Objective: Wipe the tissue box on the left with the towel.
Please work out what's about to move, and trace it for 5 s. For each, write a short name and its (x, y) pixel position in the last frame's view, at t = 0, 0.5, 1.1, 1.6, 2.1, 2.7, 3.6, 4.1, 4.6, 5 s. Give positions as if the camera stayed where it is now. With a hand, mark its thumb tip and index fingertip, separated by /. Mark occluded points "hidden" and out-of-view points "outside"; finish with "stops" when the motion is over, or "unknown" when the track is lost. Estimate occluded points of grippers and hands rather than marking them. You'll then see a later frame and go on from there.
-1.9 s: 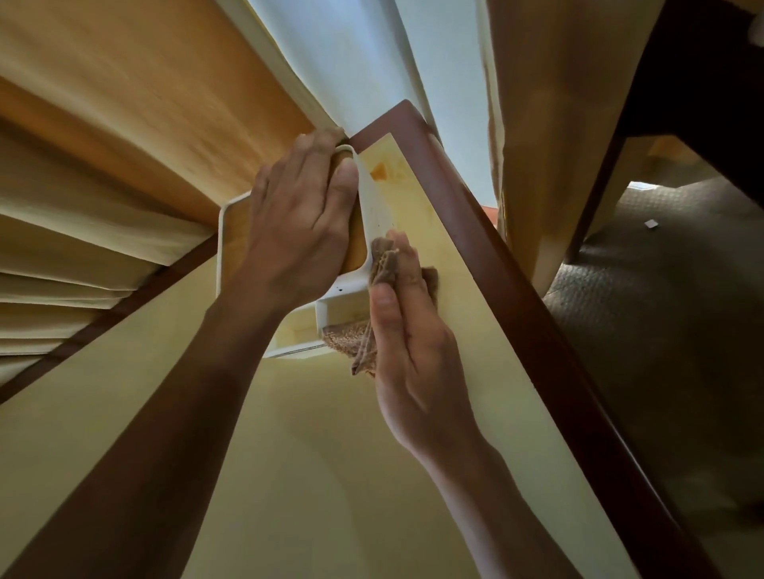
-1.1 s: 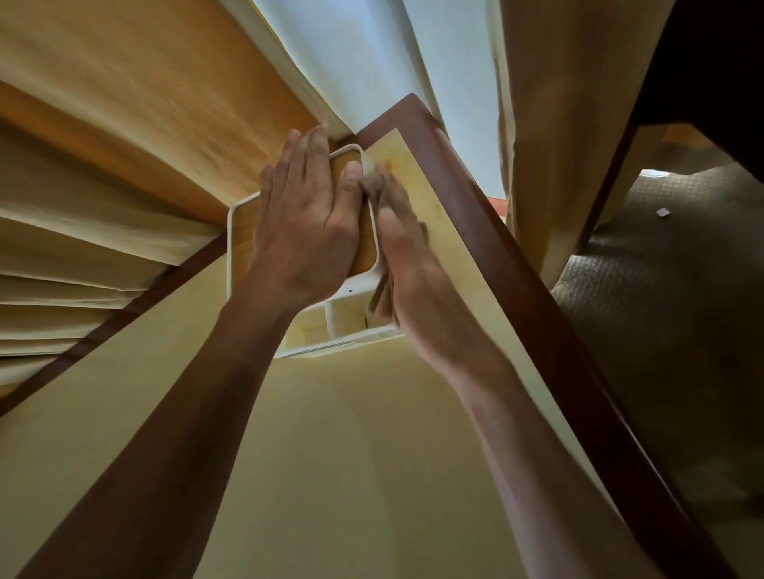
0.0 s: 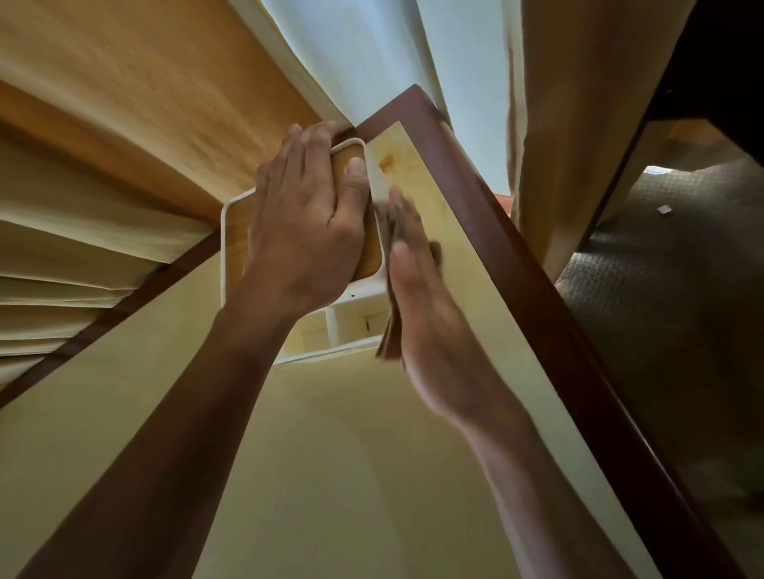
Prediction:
white tissue box with wooden lid: (310, 251) (318, 250) (311, 251) (318, 250) (316, 252) (310, 268) (336, 249) (325, 251) (333, 250) (326, 249)
brown folded towel: (394, 281) (376, 178) (397, 328) (377, 162) (381, 181) (395, 309) (377, 169) (404, 277) (368, 153) (392, 214)
left hand: (348, 155)/(336, 121) (351, 156)/(332, 122) (353, 154)/(331, 113) (351, 157)/(318, 97) (304, 178)/(219, 186) (306, 176)/(300, 143) (350, 138)/(344, 92) (352, 132)/(340, 89) (352, 129)/(346, 98) (348, 134)/(342, 90)
right hand: (401, 247)/(397, 188) (376, 140)/(360, 118) (399, 310)/(422, 236) (374, 123)/(333, 157) (376, 133)/(341, 184) (402, 297)/(411, 223) (370, 131)/(361, 113) (402, 252)/(398, 182) (357, 121)/(342, 101) (390, 196)/(380, 135)

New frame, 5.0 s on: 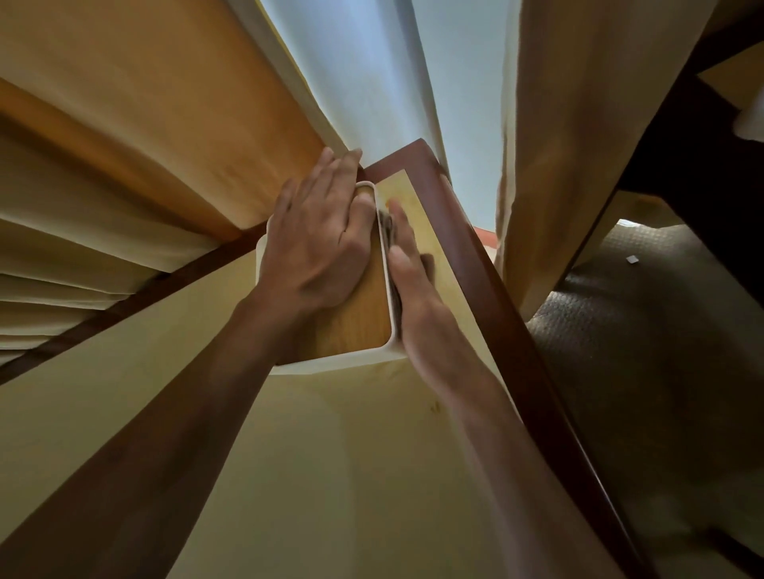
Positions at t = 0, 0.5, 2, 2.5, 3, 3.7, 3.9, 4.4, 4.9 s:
brown folded towel: (396, 260) (390, 230) hidden hidden (399, 231) (388, 310) (378, 424) (412, 432) (412, 420)
right hand: (396, 246)/(392, 193) (385, 199)/(375, 166) unknown

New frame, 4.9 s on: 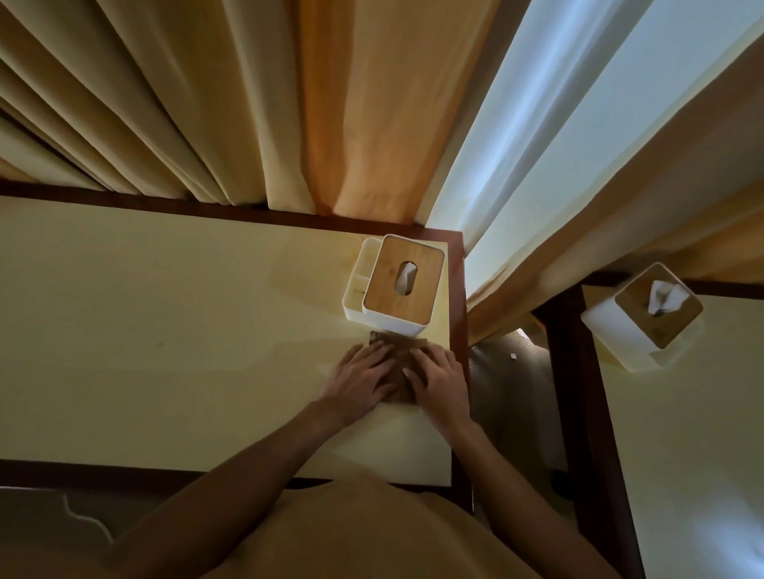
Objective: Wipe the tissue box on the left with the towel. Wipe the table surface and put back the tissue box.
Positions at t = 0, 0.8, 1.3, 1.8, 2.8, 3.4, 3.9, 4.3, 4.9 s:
white tissue box with wooden lid: (395, 285) (393, 285) (375, 287) (360, 281) (277, 251) stops
brown folded towel: (400, 368) (400, 373) (400, 373) (400, 373) (400, 373) (396, 365) (383, 335) (359, 270) (380, 236)
left hand: (392, 384)/(395, 358) (423, 321)/(370, 271) (388, 336)/(325, 284) (364, 314)/(326, 280) (256, 253)/(265, 293) (300, 330)/(278, 317) (303, 325)/(273, 309) stops
right hand: (408, 367)/(414, 350) (417, 297)/(418, 283) (410, 291)/(429, 266) (388, 303)/(396, 274) (274, 217)/(294, 202) (379, 377)/(379, 344) (359, 340)/(356, 310) (336, 271)/(342, 245) (361, 234)/(365, 212)

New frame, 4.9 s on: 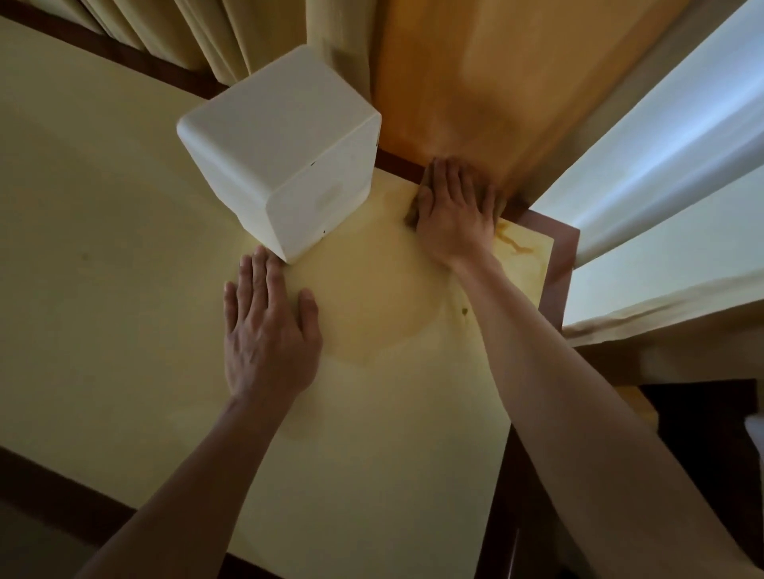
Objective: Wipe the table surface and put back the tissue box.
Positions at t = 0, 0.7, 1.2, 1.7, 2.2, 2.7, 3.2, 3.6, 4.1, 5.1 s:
brown folded towel: (454, 201) (450, 322) (466, 242) (486, 351) (405, 249) (455, 357) (456, 362) (460, 369) (401, 223) (321, 174)
left hand: (302, 293)/(265, 255) (302, 297)/(266, 258) (303, 296)/(266, 257) (304, 299)/(268, 258) (304, 296)/(267, 257) (306, 295)/(271, 256) (410, 329)/(401, 290) (443, 319)/(441, 303) (370, 209)/(356, 214) (305, 161)/(237, 103)
right hand: (428, 187)/(443, 159) (411, 317)/(424, 269) (433, 230)/(448, 194) (445, 348)/(453, 296) (367, 239)/(381, 199) (415, 350)/(422, 298) (466, 330)/(476, 324) (473, 330)/(471, 325) (432, 190)/(426, 174) (326, 110)/(337, 94)

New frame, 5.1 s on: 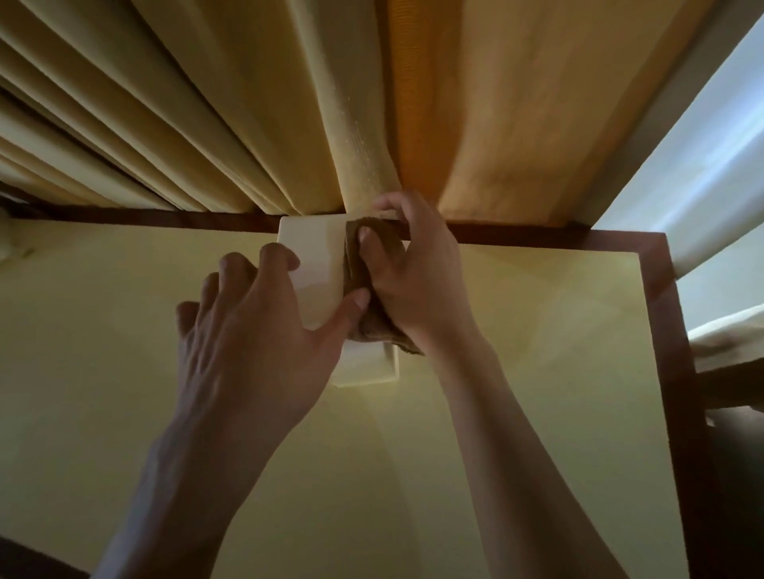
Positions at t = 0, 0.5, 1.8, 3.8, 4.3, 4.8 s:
brown folded towel: (380, 284) (366, 294) (376, 253) hidden hidden (396, 316)
left hand: (368, 290)/(294, 253) (353, 234)/(348, 225) (353, 232)/(350, 215) unknown
right hand: (368, 227)/(373, 208) (363, 265)/(376, 213) (390, 214)/(390, 180) unknown

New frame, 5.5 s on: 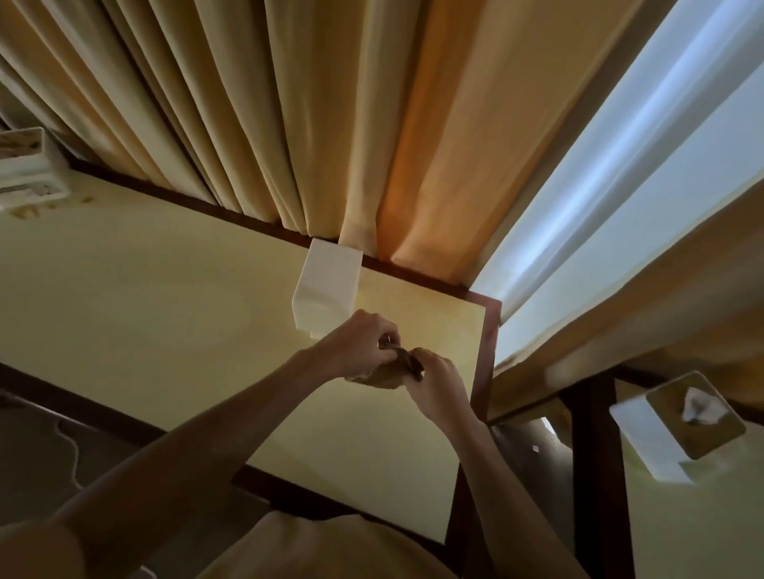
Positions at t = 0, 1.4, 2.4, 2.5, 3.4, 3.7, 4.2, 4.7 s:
white tissue box with wooden lid: (327, 286) (327, 286) (331, 292) (339, 295) (408, 312) (452, 312) (468, 308) (464, 305)
brown folded towel: (387, 368) (397, 410) stops
left hand: (398, 352)/(399, 346) (384, 417)/(393, 377) (340, 248)/(339, 236) (340, 253)/(342, 246) (389, 273)/(395, 275) (446, 272)/(447, 275) (467, 293)/(457, 273) (473, 291)/(452, 274)
right hand: (400, 370)/(402, 367) (409, 416)/(413, 386) (348, 318)/(339, 284) (364, 321)/(355, 286) (436, 321)/(456, 300) (495, 307)/(492, 310) (508, 303)/(520, 303) (474, 277)/(467, 288)

